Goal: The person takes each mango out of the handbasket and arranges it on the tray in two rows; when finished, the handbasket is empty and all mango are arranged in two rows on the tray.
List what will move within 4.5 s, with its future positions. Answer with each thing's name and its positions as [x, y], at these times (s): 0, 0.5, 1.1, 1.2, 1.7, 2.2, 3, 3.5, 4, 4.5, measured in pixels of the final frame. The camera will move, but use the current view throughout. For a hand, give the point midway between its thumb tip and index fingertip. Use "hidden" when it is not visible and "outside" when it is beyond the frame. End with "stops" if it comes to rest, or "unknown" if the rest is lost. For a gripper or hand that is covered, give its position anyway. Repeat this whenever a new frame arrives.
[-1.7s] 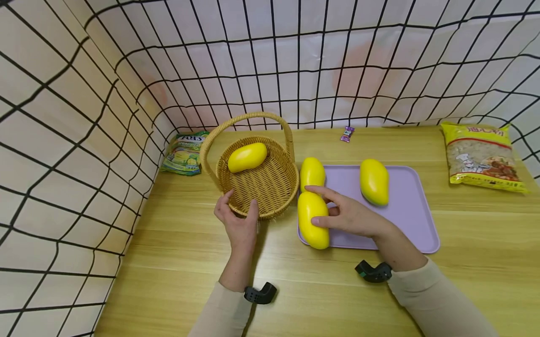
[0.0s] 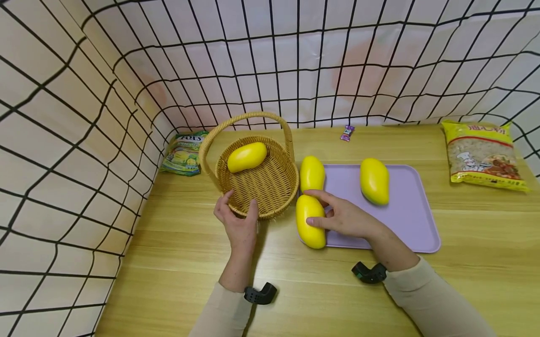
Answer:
right hand: [310, 206] [308, 208] [309, 209] [309, 209] [310, 207] [310, 206] [319, 194] [298, 204] [265, 186] [249, 161]

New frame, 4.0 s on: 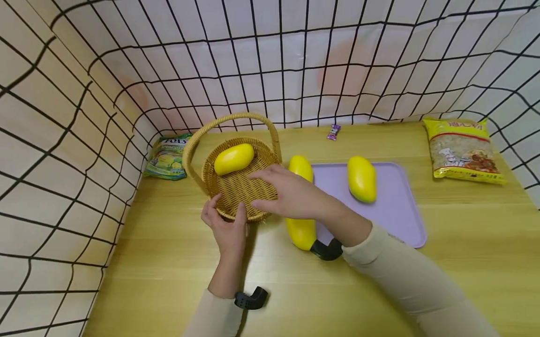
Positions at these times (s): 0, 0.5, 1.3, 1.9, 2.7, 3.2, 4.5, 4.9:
yellow mango: [234, 158] [233, 161] [230, 160] [230, 162] [232, 168] [233, 168] [230, 168] [234, 170]
right hand: [253, 188] [235, 163] [229, 160] [229, 163] [233, 167] stops

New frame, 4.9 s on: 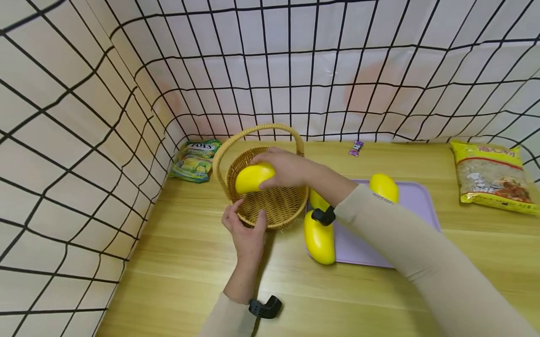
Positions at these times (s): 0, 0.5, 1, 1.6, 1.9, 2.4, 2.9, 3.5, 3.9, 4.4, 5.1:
yellow mango: [257, 177] [263, 183] [293, 200] [329, 216] [350, 221] [371, 242] [381, 244] [385, 245] [384, 242] stops
right hand: [259, 175] [267, 180] [303, 188] [340, 197] [357, 197] [367, 214] [377, 224] [383, 224] stops

